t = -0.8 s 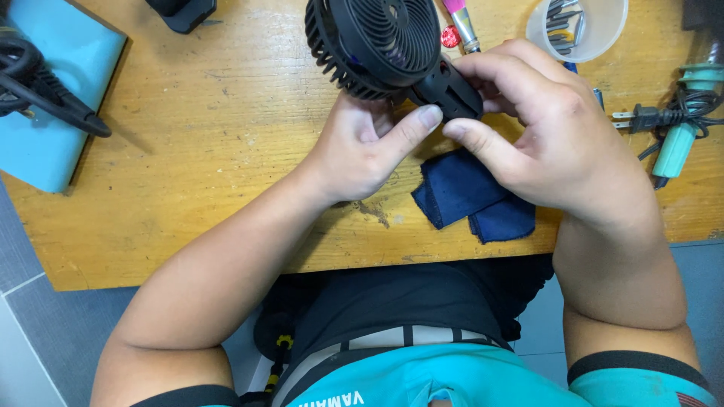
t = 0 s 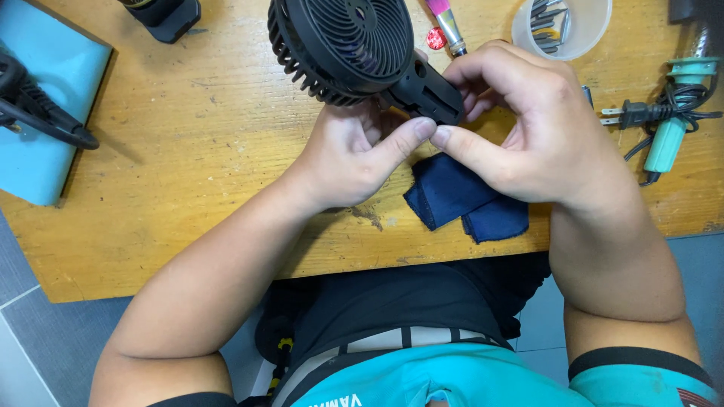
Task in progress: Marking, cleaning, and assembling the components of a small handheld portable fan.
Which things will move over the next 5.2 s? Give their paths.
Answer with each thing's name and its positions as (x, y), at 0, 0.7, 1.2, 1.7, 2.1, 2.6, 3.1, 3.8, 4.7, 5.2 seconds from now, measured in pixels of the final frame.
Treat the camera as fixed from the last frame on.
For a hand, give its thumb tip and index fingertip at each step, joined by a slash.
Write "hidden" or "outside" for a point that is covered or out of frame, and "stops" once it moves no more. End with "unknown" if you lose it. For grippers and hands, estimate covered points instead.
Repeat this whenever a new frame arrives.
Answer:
black fan grille cover with handle shell: (371, 54) (370, 58) (381, 68) (386, 71) (392, 71) (384, 64) (376, 54) (384, 53) (495, 49) (693, 57)
fan body with purple blades: (339, 88) (339, 94) (345, 104) (349, 106) (354, 109) (348, 106) (340, 98) (347, 95) (359, 80) (327, 61)
left hand: (420, 131)/(428, 90) (419, 136)/(430, 103) (424, 146)/(434, 121) (426, 147)/(434, 118) (427, 148)/(436, 124) (425, 143)/(434, 112) (421, 133)/(431, 108) (424, 132)/(432, 104) (425, 134)/(427, 72) (383, 100)/(391, 71)
right hand: (443, 132)/(444, 89) (440, 140)/(450, 89) (449, 158)/(452, 103) (454, 165)/(458, 105) (456, 165)/(460, 108) (452, 159)/(459, 103) (439, 136)/(441, 87) (449, 134)/(438, 90) (528, 80)/(499, 86) (691, 63)/(693, 62)

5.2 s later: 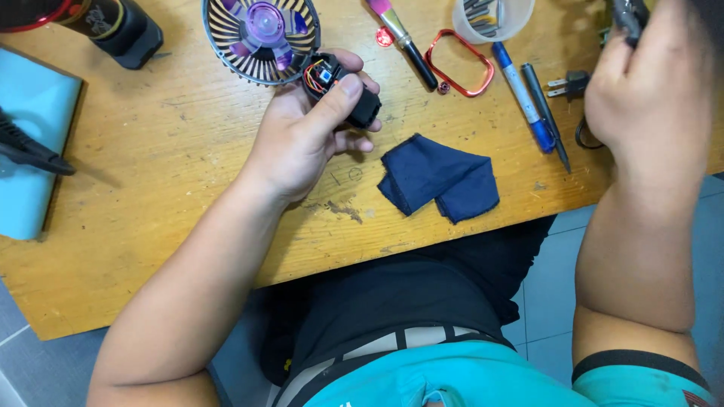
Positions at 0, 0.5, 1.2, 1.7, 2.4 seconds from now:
black fan grille cover with handle shell: (629, 17) (508, 19) stops
fan body with purple blades: (288, 51) (339, 84) stops
small red button cap: (443, 87) (443, 87) (443, 87) (436, 83) (335, 138)
left hand: (350, 89)/(355, 63) (344, 141)/(336, 168) (318, 153)/(289, 202) (350, 177)/(308, 201) (371, 177)/(375, 148)
right hand: (633, 27)/(635, 26) (438, 91)/(431, 74) (455, 95)/(446, 67) (463, 106)/(460, 94) (405, 186)/(399, 153)

